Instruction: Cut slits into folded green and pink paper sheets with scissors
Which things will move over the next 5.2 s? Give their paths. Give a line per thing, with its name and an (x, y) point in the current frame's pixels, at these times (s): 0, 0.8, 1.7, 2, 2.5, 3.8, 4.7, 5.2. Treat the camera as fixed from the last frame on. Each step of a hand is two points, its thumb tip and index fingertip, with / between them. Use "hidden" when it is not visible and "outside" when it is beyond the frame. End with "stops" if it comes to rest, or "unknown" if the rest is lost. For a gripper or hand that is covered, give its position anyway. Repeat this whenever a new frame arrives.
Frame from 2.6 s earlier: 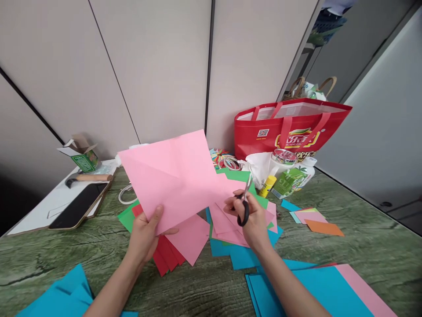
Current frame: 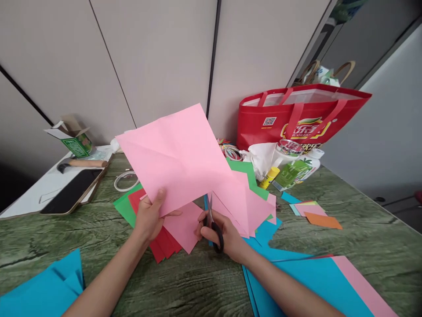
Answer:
pink paper sheet: (173, 158) (180, 162) stops
left hand: (169, 190)/(170, 188) (176, 198)/(177, 196) stops
right hand: (202, 231)/(201, 224) (203, 236)/(199, 223) (203, 239)/(200, 226) (204, 238)/(201, 225) (203, 239)/(201, 226) (203, 240)/(200, 226) (202, 238)/(201, 228) (202, 235)/(201, 230)

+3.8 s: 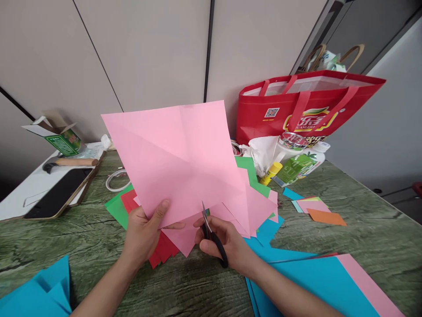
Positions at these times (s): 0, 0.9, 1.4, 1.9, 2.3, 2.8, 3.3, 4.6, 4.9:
pink paper sheet: (175, 162) (175, 160) (176, 161) (185, 167) (185, 166) (185, 167) (192, 171) (191, 173) (198, 180)
left hand: (170, 202)/(172, 200) (170, 203)/(171, 201) (171, 203)/(172, 201) (174, 207)/(177, 205) (175, 207)/(176, 206) (175, 208)/(177, 208) (178, 210)/(180, 210) (179, 211)/(181, 212) (184, 214)/(185, 216)
right hand: (200, 247)/(197, 230) (199, 244)/(198, 232) (199, 241)/(199, 234) (198, 250)/(199, 229) (198, 243)/(199, 230) (198, 238)/(200, 233) (199, 240)/(203, 233) (199, 236)/(201, 229) (202, 236)/(198, 218)

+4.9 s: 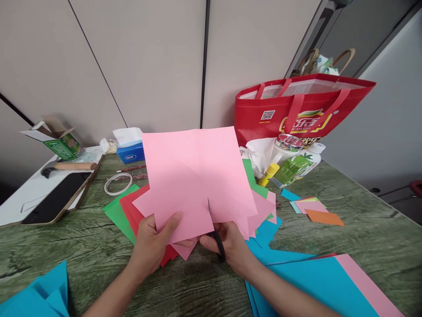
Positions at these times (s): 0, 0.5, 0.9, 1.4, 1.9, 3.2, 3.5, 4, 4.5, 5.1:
pink paper sheet: (196, 182) (196, 182) (196, 181) (195, 181) (198, 184) (195, 191) (195, 191) (194, 191) (194, 190) (196, 197)
black-handled scissors: (216, 234) (216, 234) (216, 233) (216, 232) (219, 234) (220, 231) (220, 231) (220, 230) (220, 229) (220, 225)
left hand: (183, 217)/(184, 219) (183, 217)/(185, 221) (182, 216)/(184, 221) (183, 217)/(184, 221) (185, 219)/(187, 224) (185, 220)/(188, 224) (186, 220)/(188, 225) (186, 220)/(190, 225) (186, 221)/(191, 227) (190, 222)/(196, 235)
right hand: (200, 239)/(197, 221) (200, 237)/(200, 232) (200, 235)/(203, 240) (199, 237)/(203, 240) (199, 239)/(199, 231) (203, 234)/(206, 232) (203, 235)/(208, 234) (204, 234)/(209, 239) (204, 234)/(210, 243) (206, 232)/(211, 205)

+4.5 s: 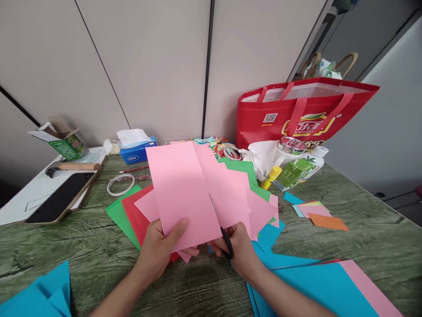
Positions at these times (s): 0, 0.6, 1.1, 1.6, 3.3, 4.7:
pink paper sheet: (196, 192) (198, 198) (200, 199) (195, 203) (183, 249) (193, 185)
black-handled scissors: (222, 232) (222, 228) (223, 228) (217, 232) (245, 205) (242, 208)
left hand: (188, 223)/(193, 229) (192, 224)/(198, 237) (191, 229)/(190, 218) (179, 211)/(181, 214) unknown
right hand: (206, 236)/(212, 245) (208, 234)/(213, 207) (208, 235)/(212, 207) (203, 242)/(205, 219) (235, 200)/(234, 195) (225, 209)/(233, 202)

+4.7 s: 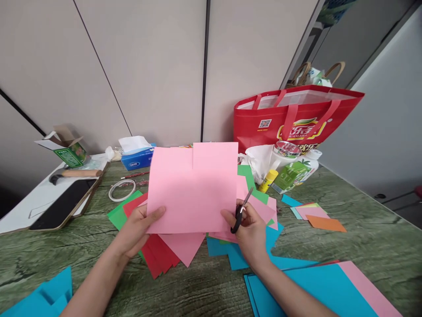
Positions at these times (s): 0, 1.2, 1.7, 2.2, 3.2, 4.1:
pink paper sheet: (193, 189) (179, 176) stops
black-handled scissors: (241, 211) (210, 239) stops
right hand: (224, 213)/(232, 205) (203, 257)/(199, 237) (202, 257)/(199, 237) (202, 257)/(199, 237) (203, 258)/(199, 237) (200, 254)/(201, 241)

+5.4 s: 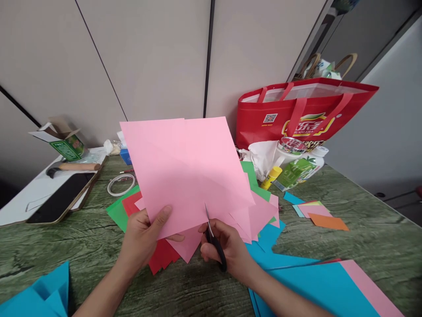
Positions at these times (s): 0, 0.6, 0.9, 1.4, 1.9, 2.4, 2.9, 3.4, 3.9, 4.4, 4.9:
pink paper sheet: (186, 174) (184, 175) (183, 182) (185, 182) (185, 182) (184, 182) (183, 183) (182, 183) (182, 184) (181, 183) (189, 185)
left hand: (172, 210)/(175, 216) (171, 210)/(174, 217) (175, 215)/(177, 223) (176, 214)/(178, 218) (176, 213)/(179, 215) (177, 212)/(179, 214) (177, 212)/(179, 215) (177, 212)/(179, 214) (177, 212)/(179, 214) stops
right hand: (199, 248)/(201, 236) (199, 247)/(202, 237) (202, 246)/(204, 229) (203, 244)/(205, 235) (203, 244)/(205, 235) (204, 243)/(208, 239) (203, 241)/(202, 232) (202, 239)/(202, 233) (202, 239)/(204, 237) (202, 239)/(201, 236) (206, 242)/(200, 225)

